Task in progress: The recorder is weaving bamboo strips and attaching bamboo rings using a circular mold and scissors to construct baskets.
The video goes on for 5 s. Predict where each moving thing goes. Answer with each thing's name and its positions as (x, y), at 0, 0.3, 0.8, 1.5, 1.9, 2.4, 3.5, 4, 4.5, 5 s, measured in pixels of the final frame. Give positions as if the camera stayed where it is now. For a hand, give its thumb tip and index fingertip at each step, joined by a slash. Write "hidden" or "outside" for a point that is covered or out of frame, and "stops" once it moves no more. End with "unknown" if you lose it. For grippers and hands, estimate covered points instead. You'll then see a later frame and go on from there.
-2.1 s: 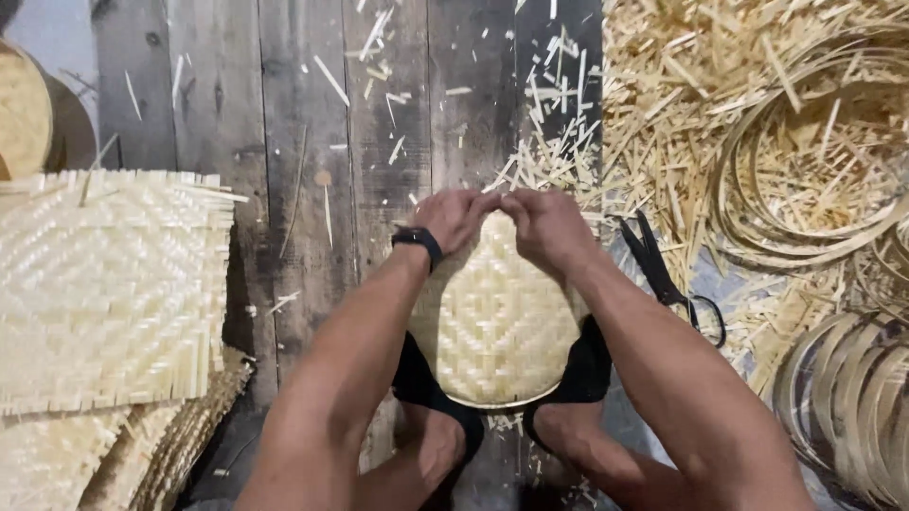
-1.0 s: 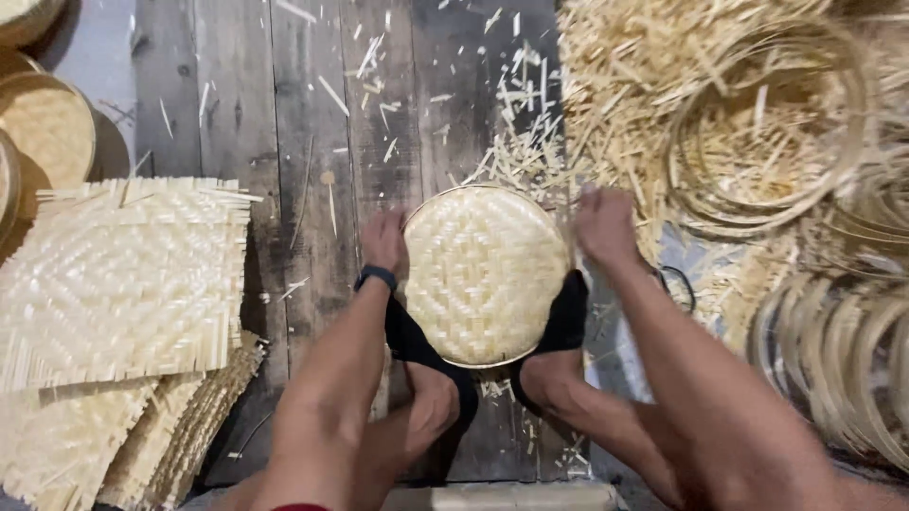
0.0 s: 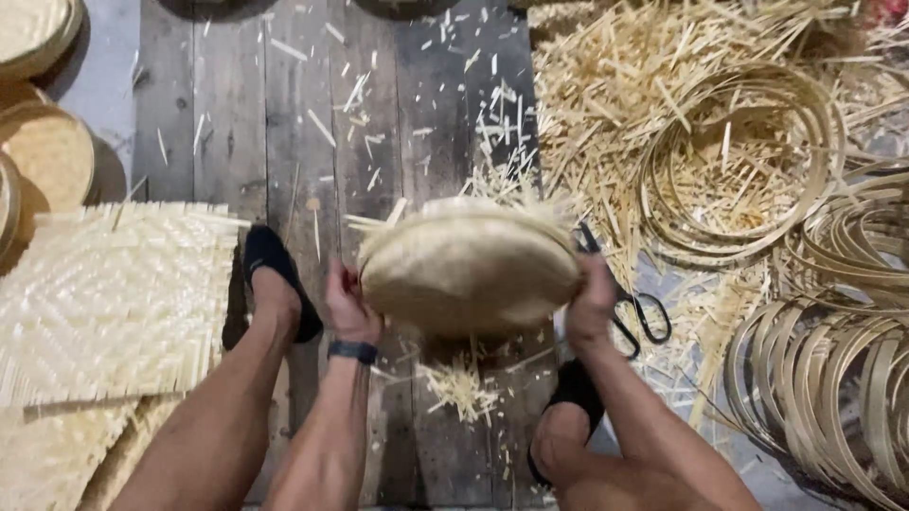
round woven bamboo basket: (469, 270) (495, 296) (482, 310) (485, 279) (487, 288) (487, 289) (483, 304) (480, 303) (478, 305) (476, 309)
round wooden mold: hidden (494, 296) (482, 309) (484, 281) (486, 290) (486, 291) (482, 305) (479, 304) stops
black scissors: (621, 291) (621, 291) (610, 299) (578, 266) (566, 260) (563, 257) (577, 271) (571, 266) stops
left hand: (333, 264)/(354, 254) (388, 261)/(406, 259) (532, 298)/(440, 277) (545, 290)/(486, 245) (541, 310)/(497, 246) (526, 337)/(512, 262) (501, 356)/(520, 282) (485, 362)/(516, 294) (529, 336)/(490, 283) (510, 358)/(496, 293)
right hand: (594, 259)/(563, 257) (604, 278)/(581, 270) (616, 344)/(642, 321) (581, 300)/(620, 295) (583, 300)/(619, 290) (586, 292)/(615, 285) (608, 297)/(625, 295) (595, 290)/(618, 283) stops

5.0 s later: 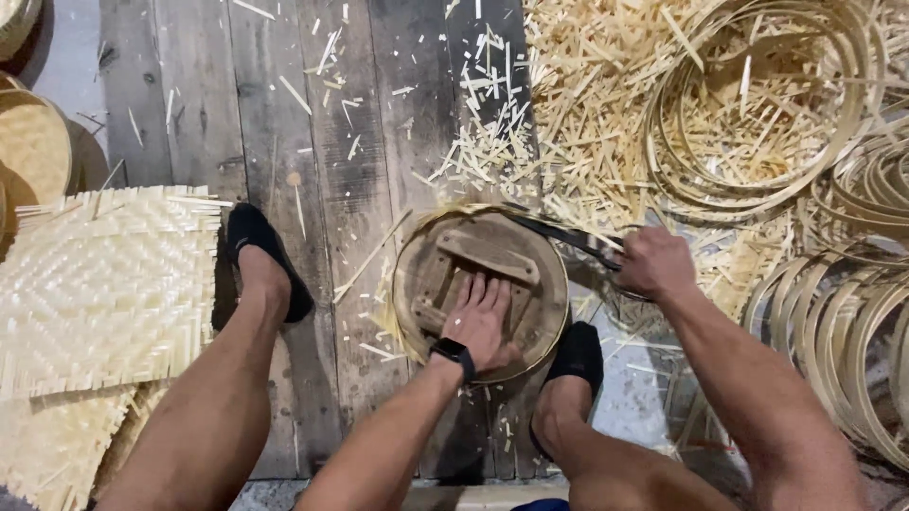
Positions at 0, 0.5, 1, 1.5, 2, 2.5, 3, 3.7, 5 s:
black scissors: (577, 238) (566, 239) (547, 229) (549, 238) (543, 225) (545, 231) (547, 235) (587, 247) (631, 251)
left hand: (519, 343)/(500, 274) (502, 349)/(499, 279) (530, 277)/(455, 238) (533, 306)/(478, 244) (525, 331)/(499, 251) (498, 349)/(513, 275) (542, 303)/(482, 264) (519, 349)/(497, 282) (526, 225)/(504, 222)
right hand: (611, 257)/(630, 249) (597, 249)/(623, 247) (593, 264)/(606, 252) (572, 261)/(605, 244) (579, 260)/(608, 236) (572, 261)/(606, 241) (570, 259)/(606, 248) (609, 276)/(630, 265) (555, 283)/(562, 284)

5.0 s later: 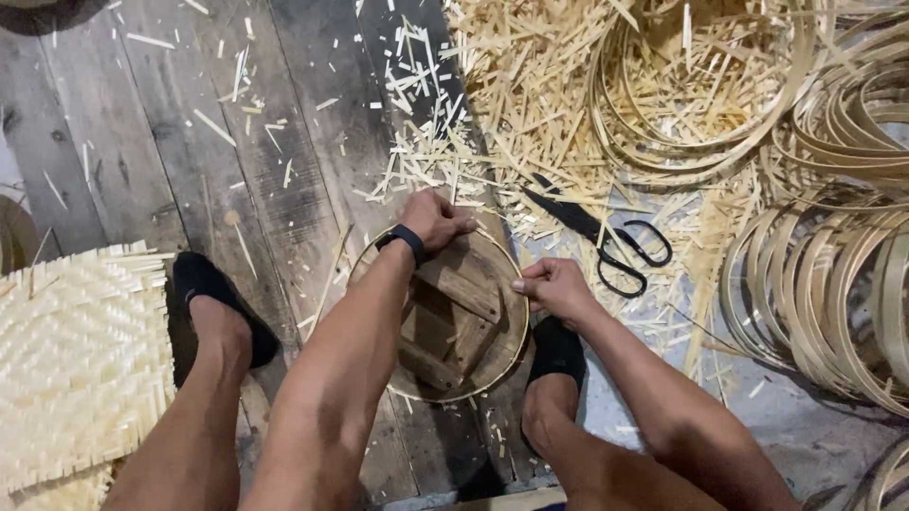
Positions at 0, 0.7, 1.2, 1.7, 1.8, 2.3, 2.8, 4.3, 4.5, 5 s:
round woven bamboo basket: (439, 309) (432, 306) (436, 309) (441, 286) (441, 284) (392, 287) (413, 297) hidden hidden hidden
round wooden mold: (445, 314) (434, 305) (439, 308) (443, 284) (444, 283) (425, 263) (580, 298) (473, 280) (440, 276) hidden
square woven bamboo mat: (64, 362) (64, 362) (64, 362) (64, 362) (64, 362) (64, 362) (64, 362) (5, 395) outside (418, 269)
left hand: (475, 225)/(453, 224) (356, 264)/(354, 265) (369, 352)/(366, 354) (424, 371)/(417, 374) (425, 371)/(417, 375) (375, 335)/(353, 324) (364, 354)/(368, 348) (67, 388)/(87, 391) outside (369, 353)/(354, 338)
right hand: (515, 280)/(523, 279) (511, 322)/(519, 314) (513, 332)/(521, 317) (518, 325)/(527, 322) (518, 324)/(528, 323) (406, 314)/(418, 286) (677, 291)/(609, 245) (537, 312)/(530, 322) (533, 306)/(536, 327) (529, 279)/(539, 270)

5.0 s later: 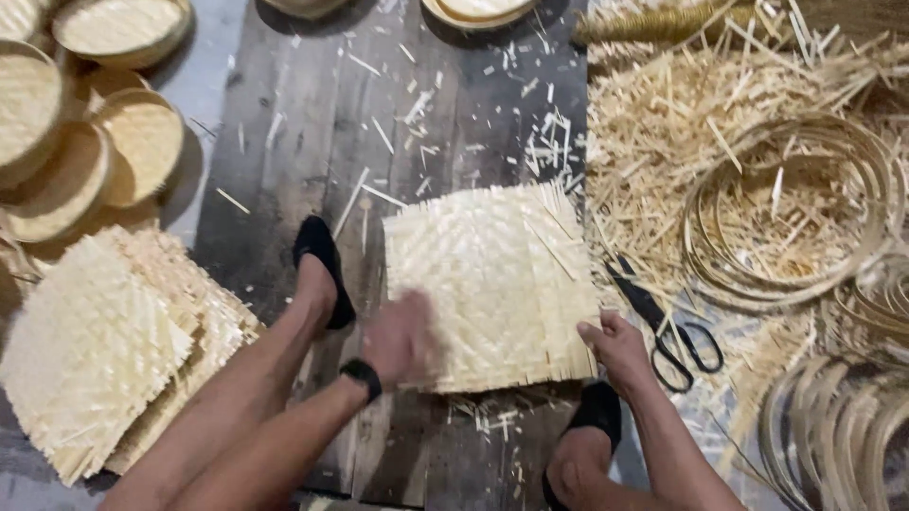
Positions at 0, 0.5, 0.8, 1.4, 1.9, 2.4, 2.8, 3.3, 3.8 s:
square woven bamboo mat: (491, 287) (495, 296) (495, 288) (494, 284) (496, 297) (505, 302) (497, 298) (499, 319) (499, 319)
thin bamboo ring: hidden hidden hidden hidden hidden (769, 229) (738, 251) (644, 153) (549, 201)
left hand: (430, 339)/(418, 325) (432, 304)/(413, 288) (432, 301)/(417, 278) (432, 303)/(418, 294) (428, 303)/(412, 298) (431, 308)/(400, 288) (425, 299)/(381, 266) (418, 206)/(460, 177) (385, 181)/(409, 196)
right hand: (583, 328)/(591, 326) (560, 332)/(588, 294) (495, 338)/(501, 290) (496, 342)/(503, 293) (626, 284)/(641, 266) (706, 315)/(711, 306) (717, 346)/(717, 337) (629, 317)/(594, 298) (723, 131)/(704, 89)

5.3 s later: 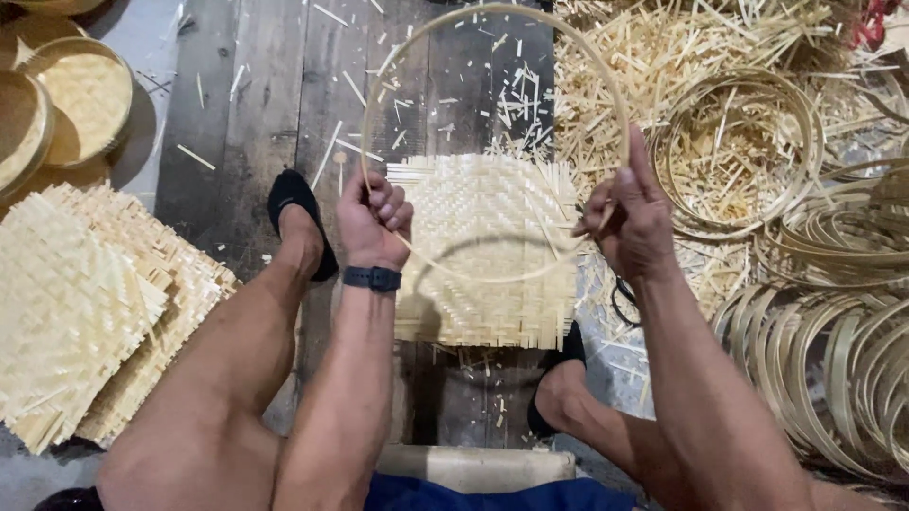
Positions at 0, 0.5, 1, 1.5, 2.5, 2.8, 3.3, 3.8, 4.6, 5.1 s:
square woven bamboo mat: (480, 253) (480, 253) (480, 253) (480, 253) (484, 219) (480, 167) (472, 123) (468, 184) (441, 165) (453, 232)
thin bamboo ring: (496, 143) (487, 203) (475, 243) (474, 249) (478, 261) (475, 244) (464, 243) (462, 266) (469, 253) (471, 268)
left hand: (362, 168)/(375, 186) (375, 191)/(383, 184) (392, 247)/(384, 237) (392, 244)/(389, 235) (433, 197)/(428, 176) (478, 168)/(477, 176) (467, 158)/(455, 181) (462, 171)/(460, 183) (406, 162)/(401, 169) (397, 200)/(394, 215)
right hand: (628, 169)/(629, 132) (586, 208)/(592, 188) (555, 247)/(562, 235) (554, 247)/(560, 245) (507, 282)/(524, 249) (432, 327)/(433, 286) (482, 166)/(479, 169) (513, 183)/(522, 198) (429, 155)/(444, 176) (469, 173)/(480, 167)

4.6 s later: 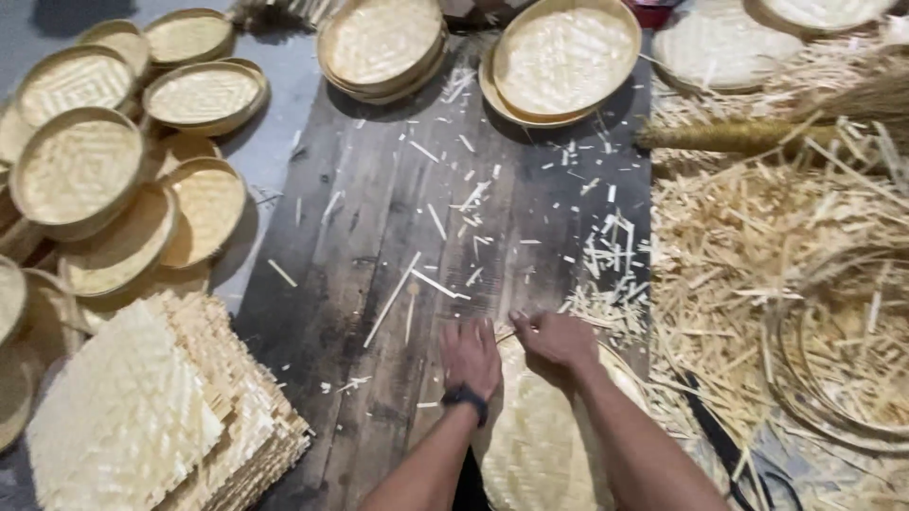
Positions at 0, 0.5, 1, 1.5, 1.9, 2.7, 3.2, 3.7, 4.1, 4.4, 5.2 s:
round wooden mold: hidden hidden hidden hidden (605, 418) (584, 423) (570, 397) (577, 404) (575, 414) (581, 410) (576, 425)
black scissors: (724, 449) (724, 449) (724, 449) (724, 449) (726, 439) (729, 423) (740, 465) (686, 398) (682, 402) (667, 382) (682, 412)
square woven bamboo mat: (551, 429) (552, 438) (569, 414) (571, 426) (607, 431) (584, 423) (571, 397) (577, 404) (575, 414) (581, 411) (576, 428)
thin bamboo ring: (554, 430) (554, 439) (570, 419) (571, 429) (606, 426) (584, 423) (570, 397) (577, 404) (575, 414) (581, 411) (576, 427)
left hand: (493, 317)/(487, 317) (478, 345)/(472, 354) (492, 407)/(481, 388) (468, 373)/(479, 381) (443, 354)/(477, 352) (629, 374)/(531, 376) (641, 413)/(584, 346) (639, 440)/(595, 359) (632, 450)/(599, 364) (632, 469)/(618, 380) (581, 484)/(626, 427)
right hand: (519, 315)/(532, 334) (561, 342)/(572, 329) (819, 499)/(832, 497) (673, 396)/(645, 408) (785, 398)/(714, 390) (726, 458)/(772, 447) (724, 486)/(750, 488) (707, 444)/(731, 444) (690, 448)/(729, 451) (686, 436)/(729, 432) (701, 447)/(738, 444)

